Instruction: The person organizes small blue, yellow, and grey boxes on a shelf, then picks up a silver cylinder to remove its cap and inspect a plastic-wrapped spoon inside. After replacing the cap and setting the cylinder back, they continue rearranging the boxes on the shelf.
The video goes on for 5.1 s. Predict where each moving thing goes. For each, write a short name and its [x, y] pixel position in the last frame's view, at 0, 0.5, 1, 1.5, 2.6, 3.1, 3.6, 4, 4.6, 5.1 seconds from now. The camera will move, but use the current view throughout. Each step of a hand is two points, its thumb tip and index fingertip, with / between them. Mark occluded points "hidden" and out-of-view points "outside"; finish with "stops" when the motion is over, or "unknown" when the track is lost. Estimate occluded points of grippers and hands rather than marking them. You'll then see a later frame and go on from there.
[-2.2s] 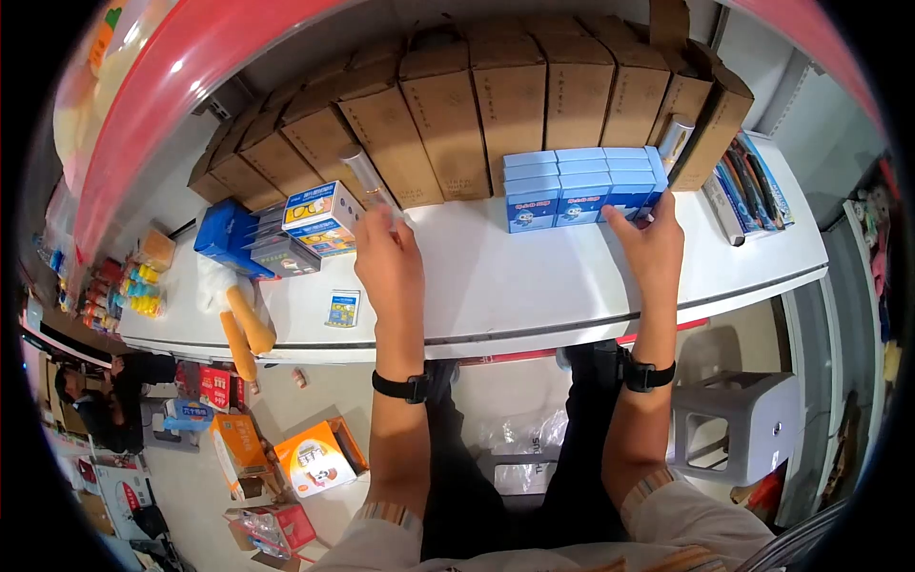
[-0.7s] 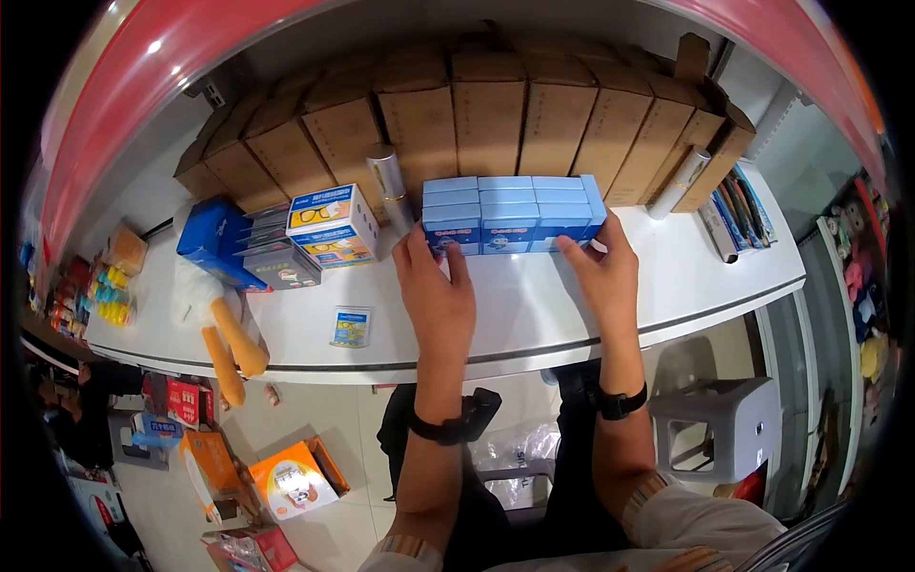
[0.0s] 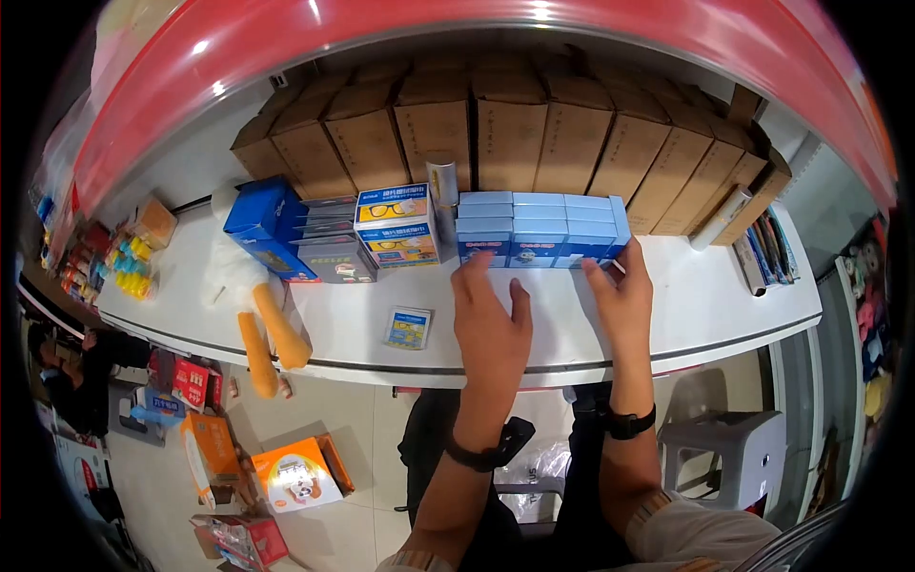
silver cylinder: [721, 217] [721, 217] [721, 217] [709, 218] [632, 208] [634, 205] [638, 202] stops
left hand: [511, 282]/[484, 251] [535, 280]/[531, 267] [577, 302]/[588, 288] [592, 286]/[601, 271] [595, 296]/[600, 273] [595, 296]/[599, 275] [595, 297]/[599, 276] [594, 297]/[598, 275] [586, 288]/[592, 258] [500, 258]/[452, 224]
right hand: [587, 262]/[613, 228] [611, 264]/[621, 246] [721, 242]/[739, 229] [695, 241]/[707, 229] [629, 244]/[633, 240] [623, 251]/[634, 233] [623, 256]/[625, 240] [623, 255]/[626, 238] [612, 267]/[620, 238] [608, 263]/[619, 235]

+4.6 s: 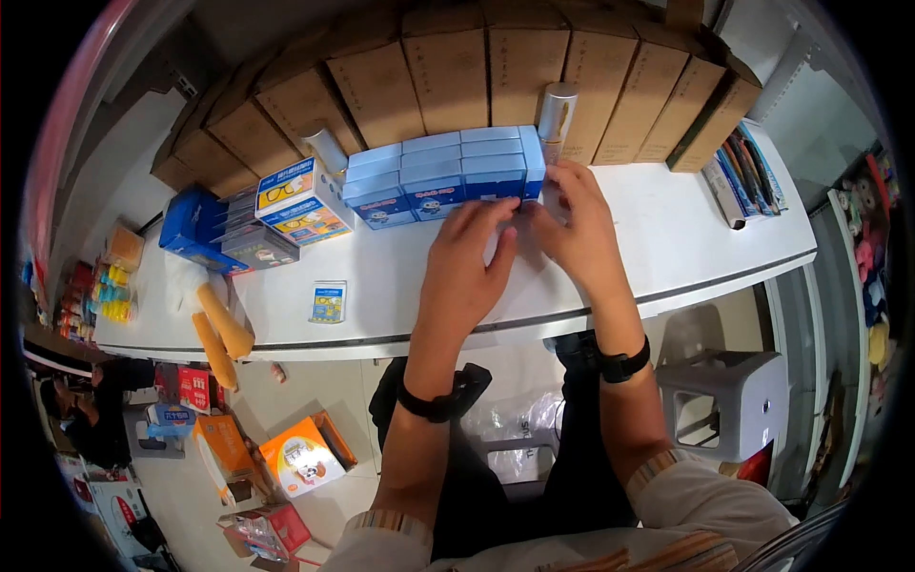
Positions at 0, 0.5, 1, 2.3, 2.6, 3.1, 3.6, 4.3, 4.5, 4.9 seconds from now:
left hand: [503, 236]/[505, 201] [403, 217]/[348, 191] [387, 222]/[360, 192] [391, 220]/[359, 191] [391, 220]/[358, 194] [389, 219]/[348, 191] [387, 220]/[350, 194] stops

